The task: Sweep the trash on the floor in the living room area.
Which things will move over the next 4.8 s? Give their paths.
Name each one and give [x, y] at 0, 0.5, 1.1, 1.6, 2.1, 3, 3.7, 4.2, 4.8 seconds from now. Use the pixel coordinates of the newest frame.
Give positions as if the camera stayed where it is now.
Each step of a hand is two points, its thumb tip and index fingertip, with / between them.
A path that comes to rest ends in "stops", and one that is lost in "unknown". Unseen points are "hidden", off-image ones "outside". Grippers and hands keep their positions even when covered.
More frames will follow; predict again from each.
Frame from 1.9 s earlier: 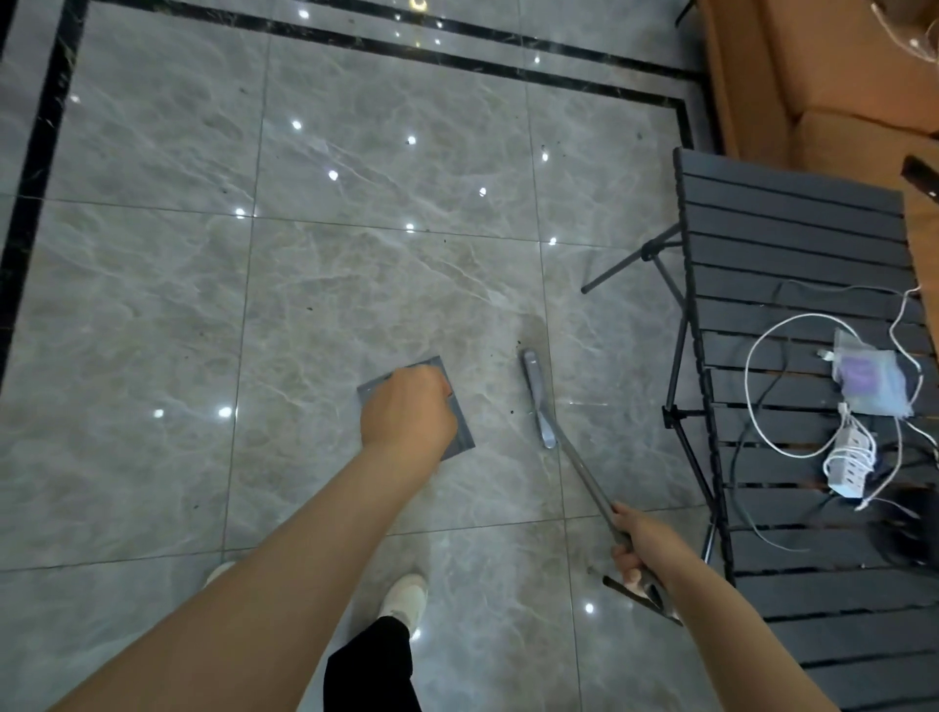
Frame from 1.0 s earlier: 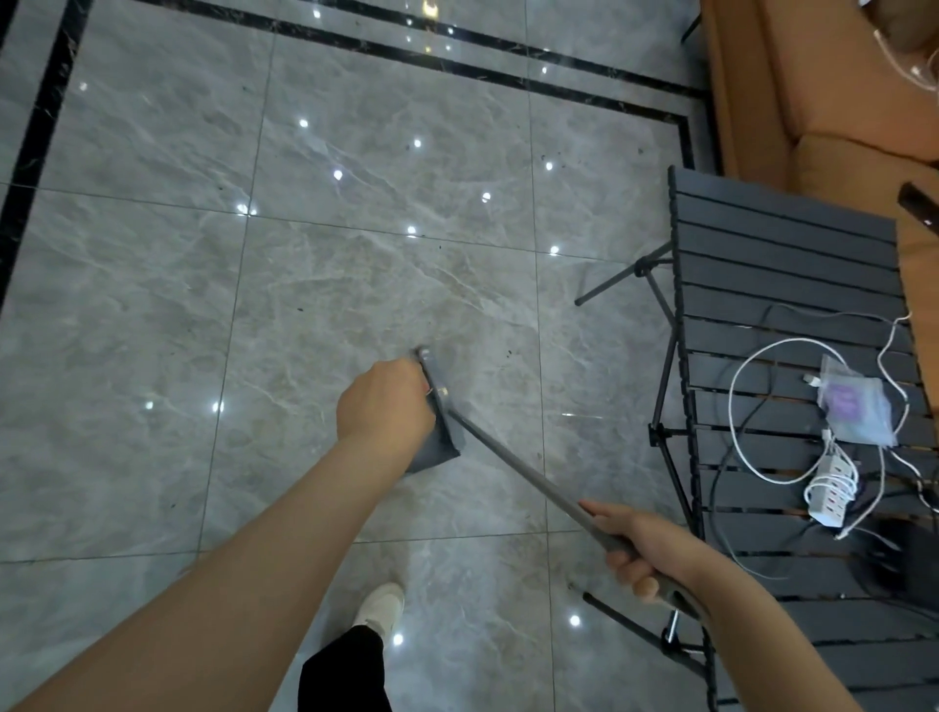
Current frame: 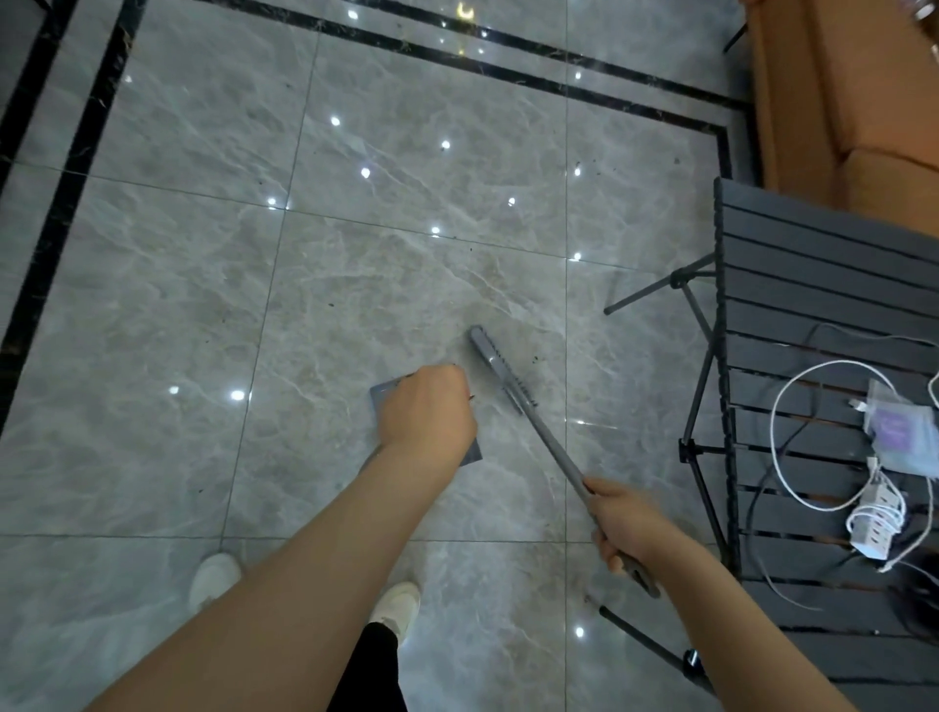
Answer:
gray long-handled dustpan: [440, 418] [418, 416] [247, 383] outside outside outside outside outside outside
gray broom: [540, 426] [526, 446] [491, 391] [355, 344] [185, 333] [81, 351] [51, 333] [30, 368] [151, 334]
left hand: [441, 400]/[453, 390] [436, 401]/[447, 392] [195, 385]/[232, 371] outside outside outside outside outside outside
right hand: [592, 497]/[575, 477] [636, 525]/[605, 506] [557, 474]/[548, 456] [401, 411]/[400, 394] [234, 377]/[237, 368] [173, 368]/[177, 367] [133, 368]/[144, 360] [103, 408]/[109, 402] [216, 392]/[216, 388]

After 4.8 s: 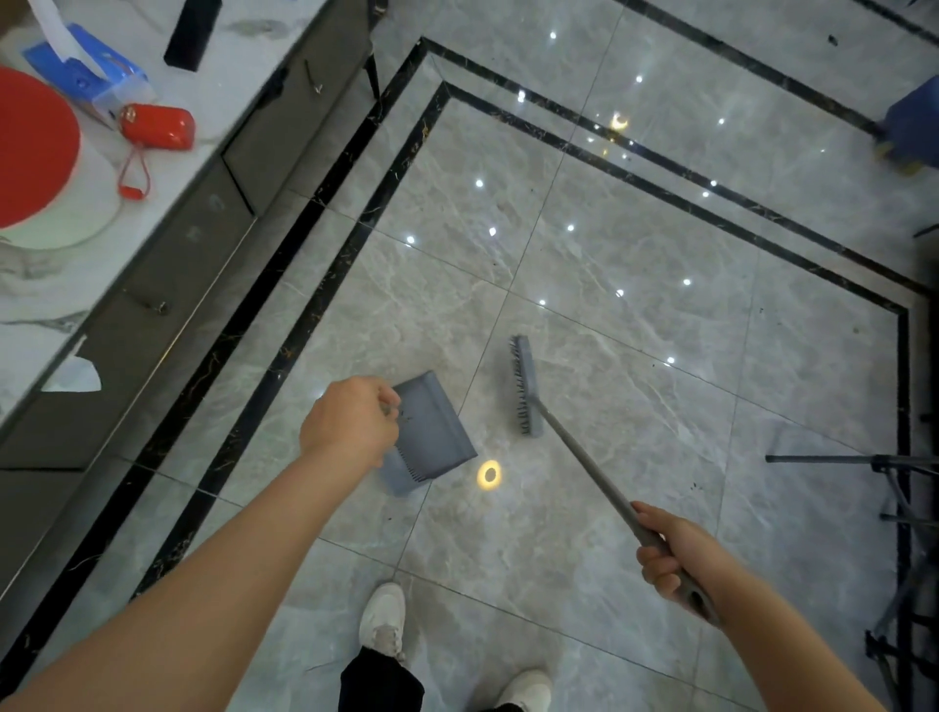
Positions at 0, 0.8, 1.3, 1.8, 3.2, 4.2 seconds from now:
gray long-handled dustpan: [425, 430] [373, 493] [245, 403] [183, 222] [101, 155] [415, 150]
gray broom: [569, 443] [564, 606] [453, 476] [348, 303] [364, 216] outside
left hand: [388, 407]/[400, 403] [312, 475]/[324, 463] [166, 387]/[179, 379] [112, 220]/[138, 216] [3, 90]/[40, 83] unknown
right hand: [639, 517]/[623, 507] [626, 680]/[644, 705] [501, 523]/[504, 531] [395, 351]/[389, 344] [441, 204]/[428, 195] unknown

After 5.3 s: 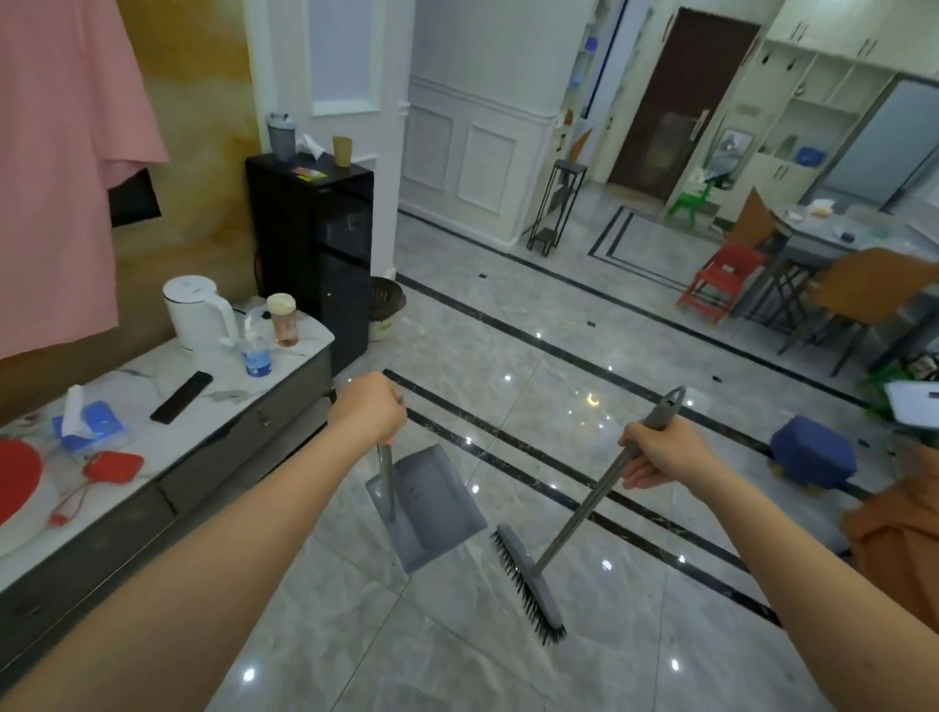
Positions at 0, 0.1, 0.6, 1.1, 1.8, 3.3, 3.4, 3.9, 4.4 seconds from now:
gray long-handled dustpan: [424, 506] [439, 480] [491, 445] [439, 507] outside outside outside outside [254, 637]
gray broom: [572, 524] [579, 502] [590, 436] [523, 421] [316, 564] [267, 609] [271, 594] [211, 632] [282, 559]
left hand: [396, 407]/[402, 417] [413, 392]/[419, 403] [449, 401]/[458, 403] [389, 507]/[390, 502] outside outside outside outside [220, 708]/[222, 688]
right hand: [627, 436]/[624, 450] [629, 421]/[628, 434] [618, 383]/[602, 389] [552, 432]/[543, 431] [381, 535]/[378, 534] [316, 529]/[315, 524] [324, 518]/[323, 514] [292, 591]/[293, 597] [348, 509]/[336, 519]

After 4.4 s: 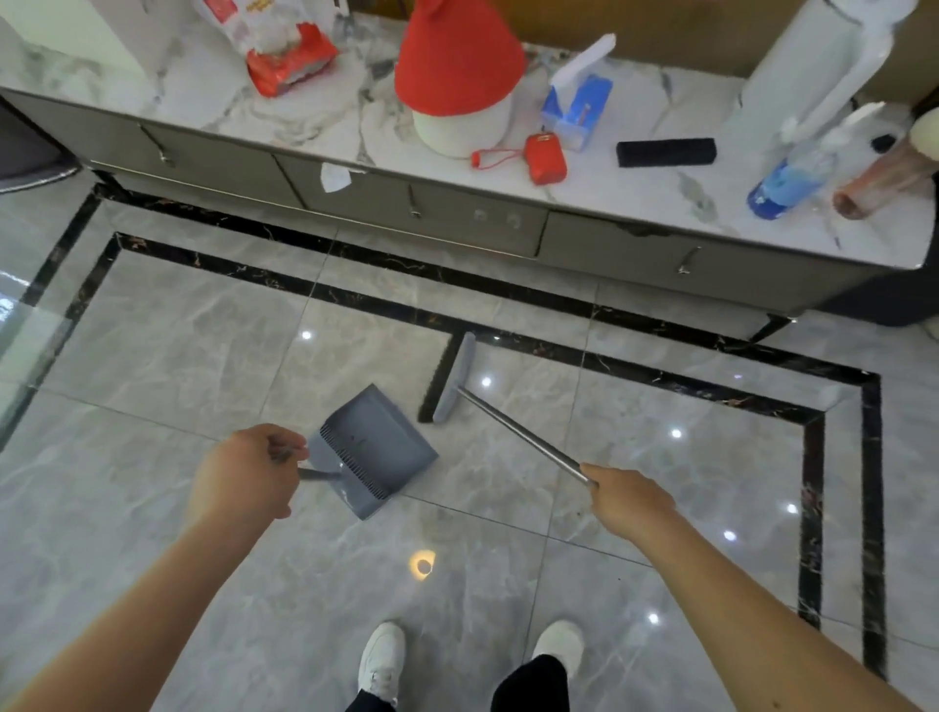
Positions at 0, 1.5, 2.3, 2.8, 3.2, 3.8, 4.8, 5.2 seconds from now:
gray long-handled dustpan: [371, 449] [627, 495] [421, 663] [619, 695] [863, 707] outside outside outside
gray broom: [496, 414] [792, 495] [596, 621] [858, 710] outside outside outside outside
left hand: [274, 463]/[302, 447] [538, 478]/[570, 480] [305, 673]/[338, 648] [522, 687]/[556, 683] [783, 678]/[816, 687] [913, 543]/[937, 545] [919, 361]/[927, 364] outside
right hand: [598, 479]/[578, 461] outside/[929, 570] outside/[704, 683] outside outside outside outside outside

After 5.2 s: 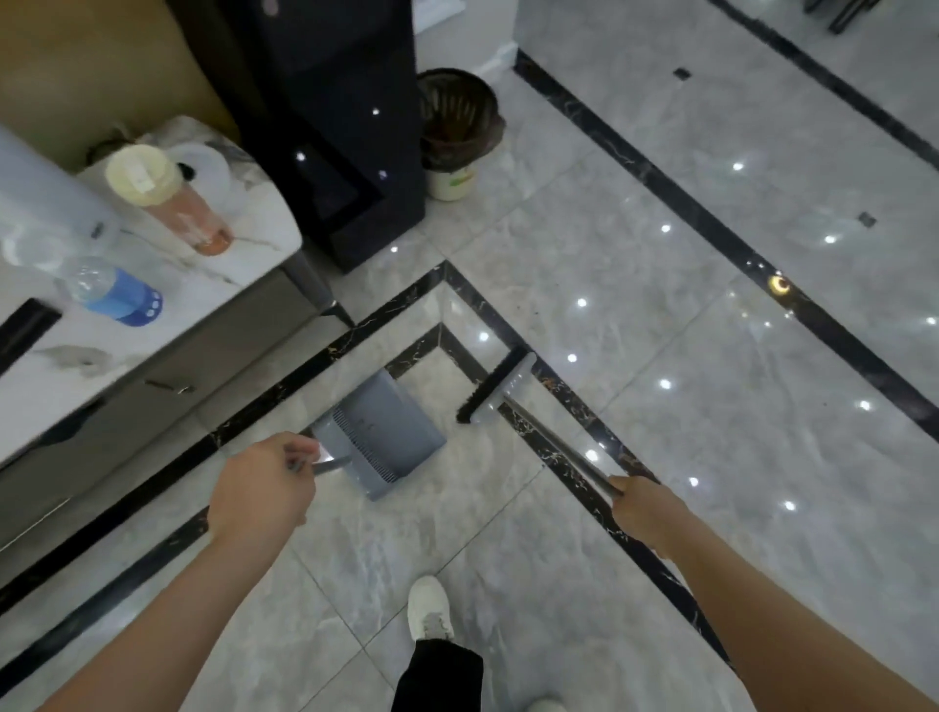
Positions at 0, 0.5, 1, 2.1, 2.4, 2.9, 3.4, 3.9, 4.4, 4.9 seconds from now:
gray long-handled dustpan: [376, 433] [564, 536] [729, 619] outside outside outside outside outside outside outside
gray broom: [533, 421] [710, 578] outside outside outside outside outside outside outside outside
left hand: [296, 459]/[319, 449] [498, 553]/[513, 538] [667, 605]/[680, 593] [843, 693]/[850, 687] outside [867, 710]/[861, 698] [847, 705]/outside [858, 707]/[863, 706] [861, 711]/[869, 709] outside/[868, 703]
right hand: [618, 499]/[609, 481] outside/[798, 682] outside outside outside outside outside outside outside outside

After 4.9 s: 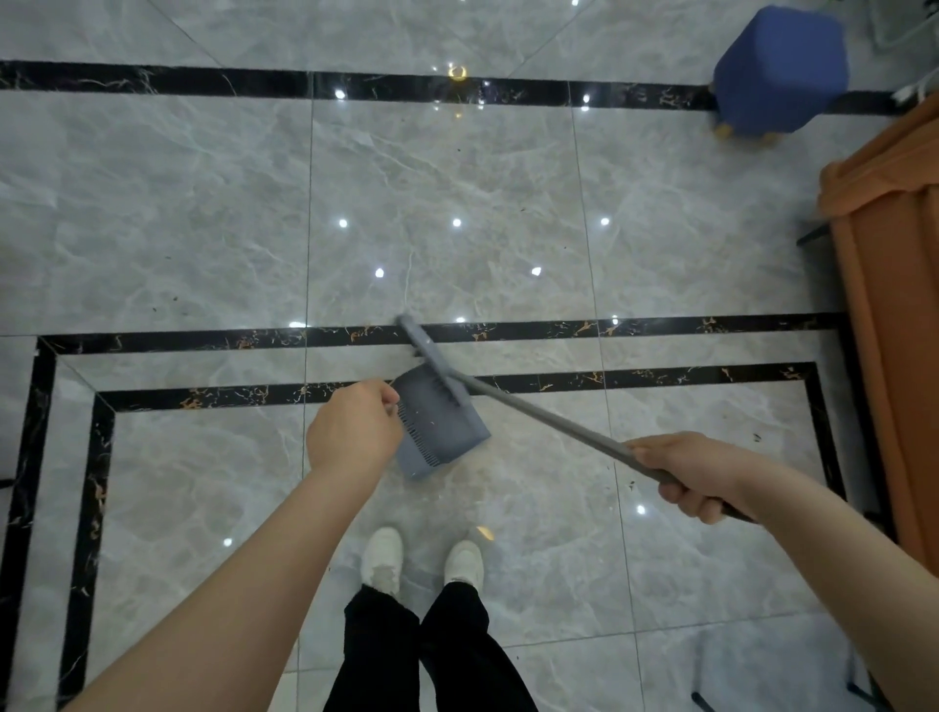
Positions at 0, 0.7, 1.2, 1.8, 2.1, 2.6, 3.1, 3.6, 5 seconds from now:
gray long-handled dustpan: [437, 421] [461, 425] [641, 479] [729, 488] [728, 485] [719, 503] [632, 522] [614, 525] [576, 530]
gray broom: [521, 405] [570, 446] [846, 593] [929, 564] [875, 541] [816, 578] [777, 584] [751, 587] [618, 567]
left hand: [383, 406]/[396, 393] [400, 418]/[422, 417] [582, 455]/[609, 470] [676, 457]/[680, 445] [674, 449]/[677, 442] [675, 468]/[681, 469] [576, 477]/[593, 480] [558, 491]/[582, 500] [554, 490]/[568, 482]
right hand: [638, 451]/[616, 456] [677, 544]/[652, 546] outside outside/[937, 654] [920, 634]/[894, 605] [888, 689]/[848, 644] [829, 688]/[796, 649] [806, 698]/[777, 654] [698, 688]/[672, 650]

